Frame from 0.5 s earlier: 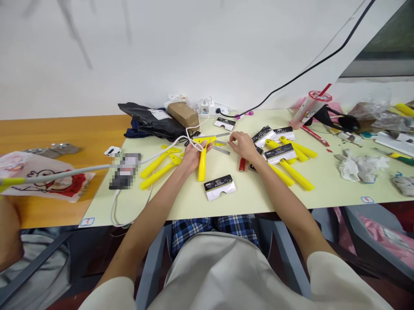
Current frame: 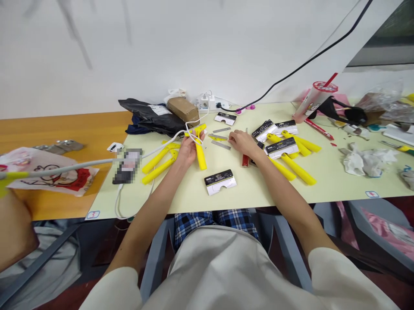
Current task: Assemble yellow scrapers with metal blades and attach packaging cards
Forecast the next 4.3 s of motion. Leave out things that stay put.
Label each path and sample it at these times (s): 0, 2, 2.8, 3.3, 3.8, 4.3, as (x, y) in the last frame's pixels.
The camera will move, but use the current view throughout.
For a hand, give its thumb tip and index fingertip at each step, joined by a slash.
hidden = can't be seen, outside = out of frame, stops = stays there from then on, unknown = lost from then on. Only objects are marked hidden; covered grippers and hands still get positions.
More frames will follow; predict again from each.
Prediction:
yellow scraper: (200, 150) hidden (228, 183) (225, 183) (230, 179) (231, 183)
black and white packaging card: (220, 182) (210, 160) (229, 199) (228, 191) (222, 163) (221, 165)
right hand: (231, 139)/(230, 141) (214, 158)/(215, 152) (228, 208)/(227, 202) (225, 198)/(226, 187) (220, 168)/(221, 165) (221, 168)/(221, 165)

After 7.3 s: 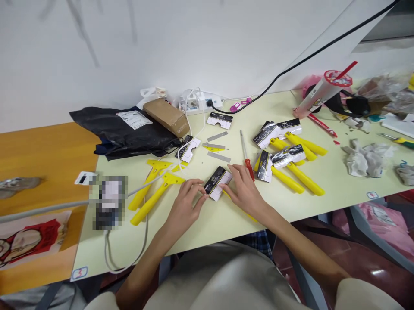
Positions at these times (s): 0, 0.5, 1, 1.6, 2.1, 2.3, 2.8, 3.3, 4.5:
yellow scraper: (234, 197) (238, 193) (223, 186) (233, 197) (238, 205) (238, 205) (238, 207) (240, 205) (257, 228)
black and white packaging card: (217, 183) (228, 181) (225, 191) (226, 184) (229, 188) (229, 185) (221, 190) (229, 190) (233, 199)
left hand: (206, 196)/(206, 197) (221, 199)/(222, 196) (222, 208)/(227, 208) (217, 196)/(217, 196) (221, 182)/(224, 184) (219, 180)/(224, 185) (219, 183)/(226, 186) (225, 187)/(231, 176) (234, 190)/(233, 175)
right hand: (223, 185)/(225, 166) (240, 206)/(237, 187) (236, 199)/(226, 182) (235, 197)/(233, 172) (234, 196)/(234, 168) (233, 198)/(229, 172) (232, 204)/(223, 182) (235, 207)/(223, 180) (235, 203)/(233, 200)

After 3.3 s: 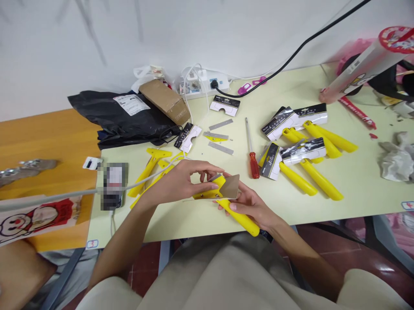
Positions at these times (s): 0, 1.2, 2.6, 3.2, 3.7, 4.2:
yellow scraper: (233, 208) (247, 231) (286, 206) (307, 196) (290, 185) (290, 185)
black and white packaging card: (224, 189) (223, 189) (243, 177) (260, 163) (268, 149) (268, 149)
red-handled screwdriver: (252, 154) (252, 154) (254, 153) (230, 169) (222, 186) (248, 176)
yellow scraper: (152, 178) (152, 178) (152, 178) (152, 178) (152, 178) (165, 180)
yellow scraper with packaging card: (290, 174) (290, 174) (290, 174) (309, 174) stops
left hand: (219, 186)/(227, 174) (227, 192)/(230, 172) (262, 154)/(258, 139) (233, 173)/(234, 153) (216, 200)/(212, 184) (169, 187)/(167, 176)
right hand: (229, 207)/(222, 175) (230, 203)/(229, 198) (265, 200)/(247, 187) (280, 183)/(265, 169) (216, 205)/(216, 189) (239, 191)/(246, 194)

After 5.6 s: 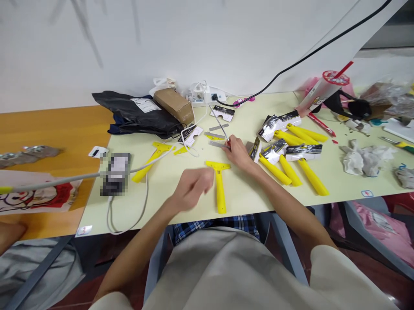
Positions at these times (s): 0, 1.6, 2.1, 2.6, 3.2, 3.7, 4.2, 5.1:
red-handled screwdriver: (227, 139) (258, 129) (234, 137) (225, 147) (224, 147) (223, 148) (220, 148) (220, 151)
yellow scraper: (219, 185) (219, 185) (219, 185) (219, 185) (221, 186) (220, 185) (220, 179) (225, 168)
metal scraper blade: (218, 145) (233, 131) (218, 150) (214, 160) (213, 162) (214, 160) (213, 152) (204, 145)
left hand: (209, 181)/(205, 198) (231, 128)/(229, 128) (218, 149)/(214, 148) (221, 168)/(216, 161) (220, 169)/(214, 163) (217, 162)/(214, 163) (212, 154)/(208, 156) (208, 141)/(203, 148)
right hand: (225, 148)/(228, 146) (245, 130)/(251, 134) (222, 149)/(232, 145) (219, 162)/(225, 155) (219, 162)/(225, 155) (219, 162)/(223, 156) (211, 169)/(222, 156) (217, 161)/(224, 159)

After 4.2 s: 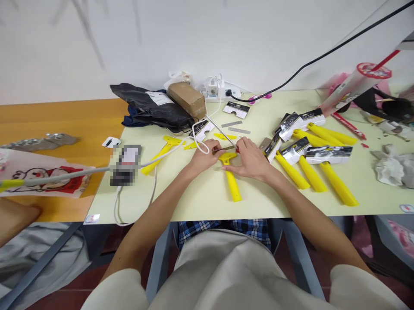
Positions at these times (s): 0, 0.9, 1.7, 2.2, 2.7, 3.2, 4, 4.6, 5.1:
red-handled screwdriver: (234, 145) (233, 148) (248, 139) (247, 140) (289, 123) (269, 129) (250, 137) stops
yellow scraper: (231, 177) (238, 167) (240, 169) (244, 174) (265, 151) (254, 164) (247, 172) stops
metal scraper blade: (226, 149) (217, 140) (229, 144) (229, 151) (258, 123) (239, 137) (229, 149) stops
left hand: (223, 151)/(220, 153) (222, 135)/(215, 143) (227, 146)/(225, 143) (230, 153)/(227, 150) (222, 133)/(221, 131) (233, 127)/(227, 127) (224, 141)/(223, 138) (226, 147)/(224, 145) (226, 137)/(227, 133)
right hand: (222, 166)/(235, 153) (229, 159)/(237, 156) (230, 146)/(242, 146) (230, 148)/(244, 148) (269, 121)/(278, 127) (245, 136)/(260, 137) (236, 147)/(246, 146) stops

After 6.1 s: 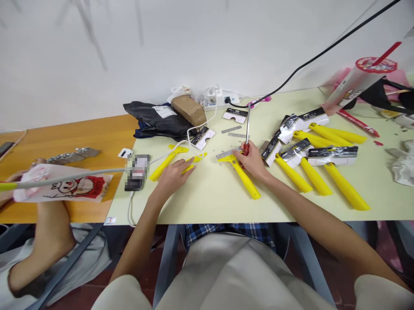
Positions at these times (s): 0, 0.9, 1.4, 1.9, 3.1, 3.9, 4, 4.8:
red-handled screwdriver: (246, 143) (241, 148) (240, 148) (240, 147) (242, 147) (244, 144) (245, 143) (240, 145)
yellow scraper: (243, 176) (232, 182) (227, 181) (231, 184) (231, 185) (228, 186) (225, 185) (234, 195)
yellow clamp plate: (188, 170) (227, 155) (219, 153) (219, 159) (227, 163) (225, 163) (227, 161) (228, 167)
left hand: (195, 168)/(197, 160) (224, 155)/(220, 153) (218, 157)/(219, 154) (224, 165)/(224, 160) (224, 161)/(223, 156) (224, 161)/(220, 158) (225, 160)/(221, 158) (228, 173)/(226, 164)
right hand: (232, 152)/(243, 149) (228, 159)/(236, 154) (227, 156)/(236, 154) (223, 157)/(238, 153) (226, 157)/(240, 152) (228, 158)/(242, 150) (229, 157)/(242, 149) (233, 165)/(240, 154)

